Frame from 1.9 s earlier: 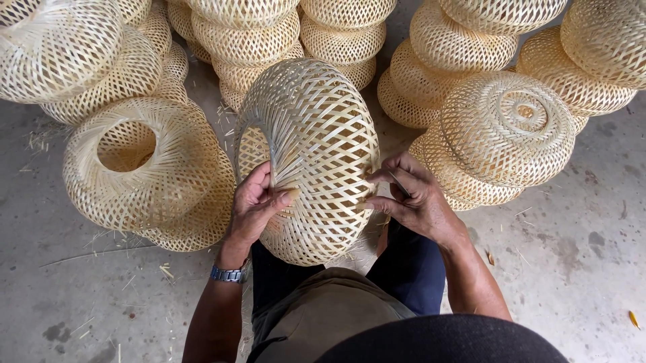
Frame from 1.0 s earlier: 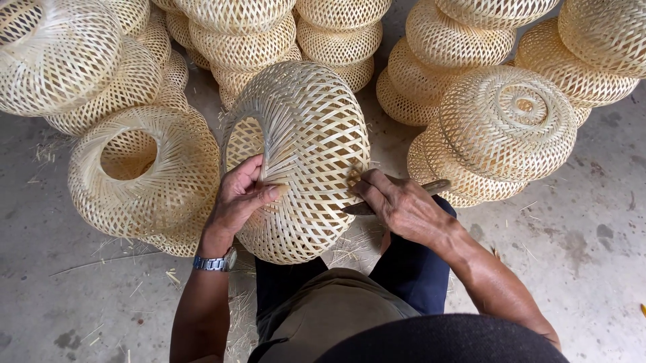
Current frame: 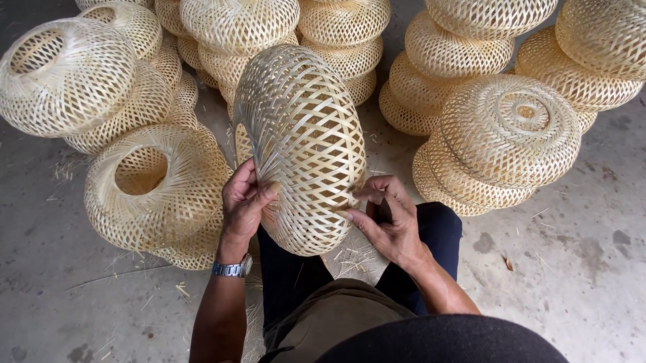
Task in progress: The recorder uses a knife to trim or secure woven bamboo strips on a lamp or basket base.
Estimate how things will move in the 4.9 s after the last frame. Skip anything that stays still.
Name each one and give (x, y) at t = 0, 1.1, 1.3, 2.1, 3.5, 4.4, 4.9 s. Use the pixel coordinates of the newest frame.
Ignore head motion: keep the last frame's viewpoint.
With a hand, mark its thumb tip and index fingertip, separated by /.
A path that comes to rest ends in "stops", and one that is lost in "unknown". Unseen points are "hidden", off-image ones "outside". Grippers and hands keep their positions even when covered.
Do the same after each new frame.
round woven bamboo lampshade: (299, 149) (293, 139) (300, 125) (293, 147) (298, 159) stops
knife with wooden handle: (385, 212) (389, 209) (396, 197) (381, 207) (390, 207) (388, 204) (379, 209)
left hand: (275, 186)/(266, 153) (265, 159)/(264, 152) (269, 154)/(267, 143) (283, 156)/(276, 149) (258, 161)/(259, 153) (250, 164)/(257, 154) (254, 168)/(255, 153)
right hand: (346, 217)/(353, 195) (350, 215)/(353, 208) (360, 200)/(365, 192) (355, 197)/(359, 182) (351, 222)/(368, 173) (350, 213)/(349, 193) (344, 217)/(346, 193)

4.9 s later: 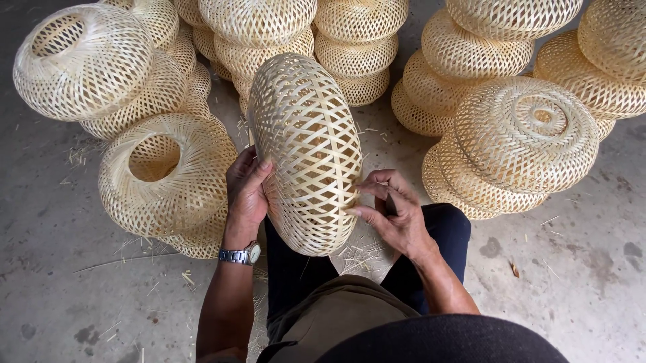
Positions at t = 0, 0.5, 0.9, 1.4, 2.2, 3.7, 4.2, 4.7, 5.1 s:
round woven bamboo lampshade: (305, 154) (301, 153) (300, 155) (303, 157) (291, 158) (288, 150) (281, 149) (270, 144) (261, 136)
knife with wooden handle: (390, 207) (390, 205) (387, 199) (396, 203) (410, 199) (412, 216) stops
left hand: (265, 161)/(266, 145) (272, 168)/(269, 148) (285, 177)/(279, 158) (296, 176)/(294, 172) (316, 187)/(306, 171) (323, 185)/(310, 174) (320, 184)/(309, 174) (320, 187)/(305, 174) (319, 187)/(301, 170)
right hand: (354, 213)/(356, 189) (351, 217)/(355, 191) (355, 193)/(355, 173) (370, 194)/(369, 172) (375, 196)/(376, 172) (359, 199)/(356, 167) (364, 194)/(376, 152) (366, 195)/(376, 150) (361, 199)/(360, 160)

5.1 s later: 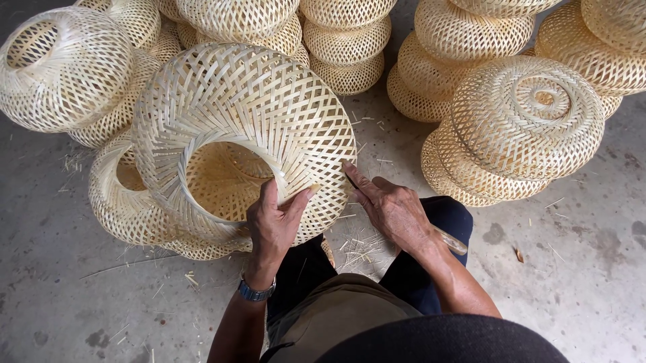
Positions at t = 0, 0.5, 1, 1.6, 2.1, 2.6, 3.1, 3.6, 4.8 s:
round woven bamboo lampshade: (244, 144) (241, 143) (238, 145) (278, 164) (279, 161) (286, 165) (299, 172) (297, 171) (291, 171)
knife with wooden handle: (406, 213) (405, 211) (407, 212) (410, 201) (413, 192) (408, 211) (415, 212) (420, 208) (407, 217)
right hand: (353, 200)/(349, 161) (352, 201)/(357, 154) (352, 200)/(355, 153) (360, 186)/(356, 164) (387, 175)/(397, 140) (356, 205)/(351, 160) (366, 205)/(349, 179) (364, 209)/(353, 166) (361, 214)/(356, 167)

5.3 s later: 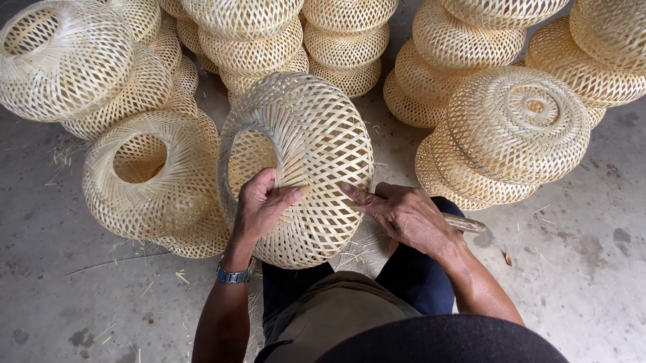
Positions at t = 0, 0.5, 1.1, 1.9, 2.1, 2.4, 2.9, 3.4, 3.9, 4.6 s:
round woven bamboo lampshade: (296, 169) (304, 177) (299, 160) (295, 160) (289, 159) (288, 160) (290, 160) (295, 163) (271, 152) (279, 165)
knife with wooden handle: (422, 213) (411, 216) (399, 199) (381, 212) (390, 218) (381, 209) (407, 203) (404, 203) (414, 208) (425, 209)
left hand: (301, 191)/(296, 176) (302, 194)/(295, 189) (302, 192)/(298, 176) (305, 202)/(299, 183) (300, 202)/(296, 188) (295, 177)/(287, 172) (306, 179)/(298, 166) stops
right hand: (375, 214)/(343, 191) (362, 221)/(343, 201) (374, 199)/(376, 177) (353, 206)/(361, 184) (354, 205)/(376, 169) (352, 210)/(369, 173) (364, 198)/(364, 174) (366, 208)/(363, 182) (361, 203)/(362, 160) (387, 179)/(377, 156)

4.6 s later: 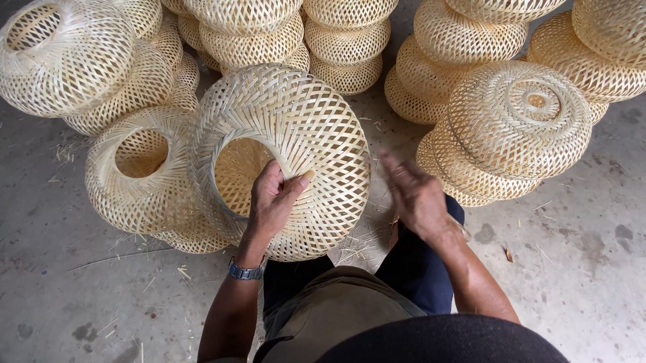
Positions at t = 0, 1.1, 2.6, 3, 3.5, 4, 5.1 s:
round woven bamboo lampshade: (281, 161) (286, 158) (310, 163) (309, 162) (306, 157) (302, 154) (311, 157)
knife with wooden handle: (426, 206) (395, 192) (401, 198) (400, 195) (392, 197) (398, 210) (387, 203)
left hand: (307, 178)/(303, 162) (296, 163)/(290, 150) (310, 183)/(305, 161) (318, 189)/(307, 157) (305, 181)/(295, 150) (304, 179)/(294, 150) (282, 182)/(280, 157)
right hand: (388, 175)/(378, 152) (364, 190)/(362, 166) (355, 218)/(347, 179) (354, 213)/(351, 182) (363, 195)/(366, 174) (338, 219)/(340, 175) (351, 224)/(363, 172)

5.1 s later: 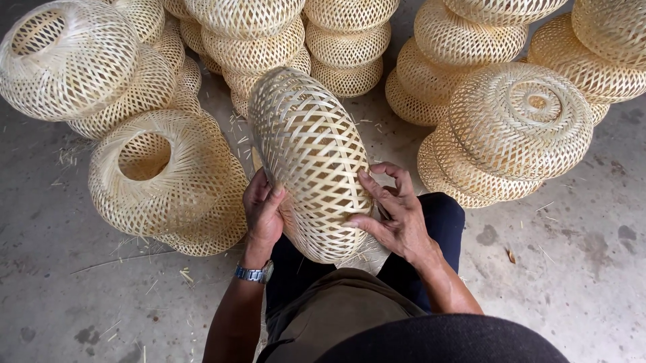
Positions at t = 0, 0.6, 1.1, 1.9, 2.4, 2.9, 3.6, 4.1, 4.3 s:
round woven bamboo lampshade: (309, 164) (281, 146) (293, 163) (288, 154) (282, 144) (270, 141) (281, 158) (288, 162) (288, 147)
knife with wooden handle: (385, 209) (391, 200) (389, 208) (384, 240) (391, 234) (384, 198) (371, 193) (375, 215) (396, 196)
left hand: (281, 189)/(279, 165) (272, 157)/(270, 152) (280, 164)/(282, 150) (265, 155)/(267, 146) (273, 162)/(272, 153) (289, 175)/(281, 157) (299, 196)/(295, 181) (279, 159)/(273, 152) (287, 163)/(280, 146)
right hand: (350, 230)/(361, 178) (362, 199)/(374, 169) (357, 205)/(346, 178) (385, 198)/(371, 199) (386, 191)/(372, 182) (358, 192)/(371, 164) (342, 201)/(353, 178) (347, 219)/(354, 201) (363, 206)/(370, 176)

